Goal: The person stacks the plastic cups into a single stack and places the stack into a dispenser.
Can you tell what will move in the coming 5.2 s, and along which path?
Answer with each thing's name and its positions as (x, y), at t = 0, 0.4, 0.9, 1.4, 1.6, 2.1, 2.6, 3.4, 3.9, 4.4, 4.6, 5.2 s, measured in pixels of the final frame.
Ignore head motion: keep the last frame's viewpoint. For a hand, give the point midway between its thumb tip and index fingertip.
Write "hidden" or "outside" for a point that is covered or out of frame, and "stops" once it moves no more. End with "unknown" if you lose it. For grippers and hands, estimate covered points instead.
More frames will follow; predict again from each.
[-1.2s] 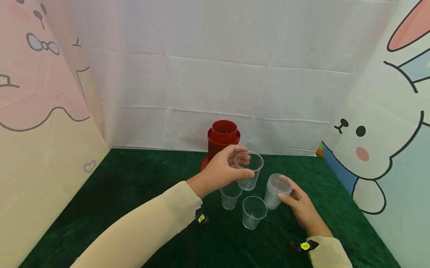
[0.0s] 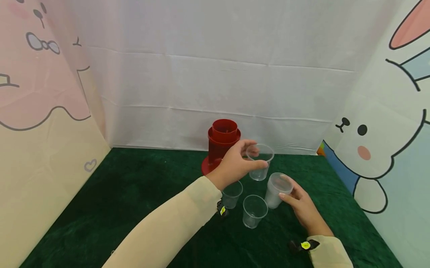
clear plastic cup: (259, 162) (267, 159) (281, 164) (284, 170) (282, 174) (281, 181) (280, 185) (279, 186) hidden hidden hidden hidden
left hand: (262, 153) (269, 151) (284, 157) (287, 162) (286, 166) (285, 173) (282, 178) (277, 179) (277, 178) (276, 175) (273, 173) (256, 167)

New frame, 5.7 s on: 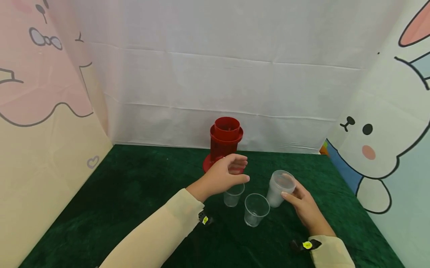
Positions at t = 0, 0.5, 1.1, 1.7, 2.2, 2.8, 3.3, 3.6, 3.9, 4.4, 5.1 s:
clear plastic cup: (233, 194) (233, 194) (233, 194) (233, 194) (233, 194) (232, 190) (231, 192) (230, 191) (230, 189) (233, 184) (245, 179)
left hand: (247, 168) (233, 171) (224, 175) (228, 184) (231, 186) (231, 185) (230, 185) (228, 184) (227, 182) (230, 178) (243, 172)

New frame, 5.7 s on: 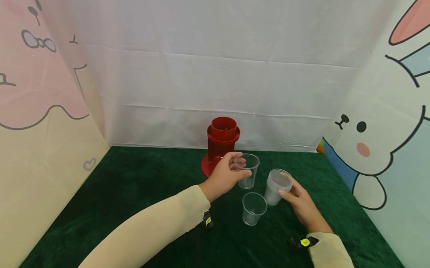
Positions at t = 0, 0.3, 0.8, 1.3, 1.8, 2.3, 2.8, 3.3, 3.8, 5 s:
clear plastic cup: (247, 170) (255, 168) (264, 159) (276, 157) (286, 160) (284, 168) (281, 176) (280, 181) stops
left hand: (246, 162) (253, 160) (263, 151) (275, 150) (286, 153) (284, 161) (282, 167) (280, 175) stops
right hand: (279, 181) (278, 181) (278, 180) (278, 180) (279, 181) (279, 180) (279, 182) (279, 182) (279, 181) (286, 175)

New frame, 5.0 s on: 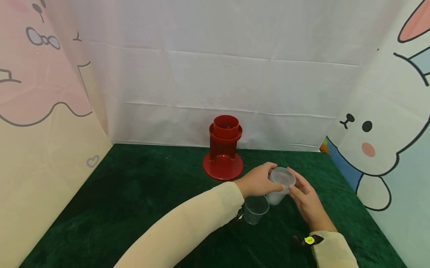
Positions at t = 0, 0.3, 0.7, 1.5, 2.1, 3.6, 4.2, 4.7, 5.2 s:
clear plastic cup: (255, 209) (255, 209) (255, 209) (255, 209) (255, 209) (256, 208) (256, 204) (256, 190) (254, 179)
left hand: (279, 176) (276, 175) (266, 175) (249, 187) (245, 194) (255, 203) (255, 200) (256, 186) (254, 174)

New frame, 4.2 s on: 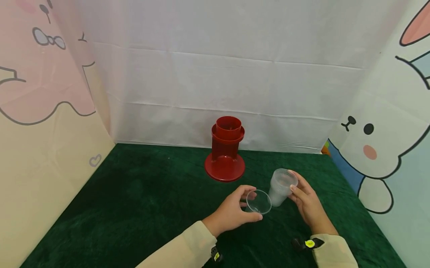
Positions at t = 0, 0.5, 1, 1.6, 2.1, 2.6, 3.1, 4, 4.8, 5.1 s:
clear plastic cup: (257, 205) (258, 191) (256, 180) (265, 170) (276, 161) (285, 157) (292, 159) (289, 171) (283, 180) (282, 182)
left hand: (256, 201) (257, 187) (256, 175) (264, 165) (276, 155) (286, 151) (292, 150) (290, 162) (284, 172) (284, 174)

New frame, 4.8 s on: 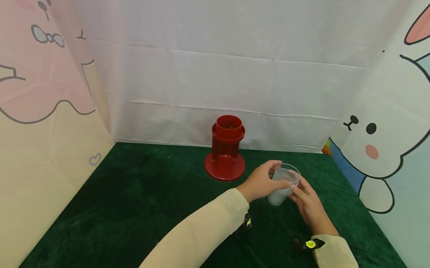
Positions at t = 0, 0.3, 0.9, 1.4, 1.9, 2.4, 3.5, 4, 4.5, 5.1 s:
stack of translucent plastic cups: (281, 189) (281, 189) (281, 189) (281, 186) (282, 186) (281, 183) (249, 165) (239, 152) (236, 140) (233, 118)
left hand: (285, 172) (285, 174) (283, 176) (283, 175) (278, 181) (277, 178) (243, 158) (233, 145) (230, 133) (227, 108)
right hand: (290, 176) (290, 176) (290, 177) (288, 179) (288, 181) (286, 177) (253, 156) (243, 143) (239, 131) (238, 109)

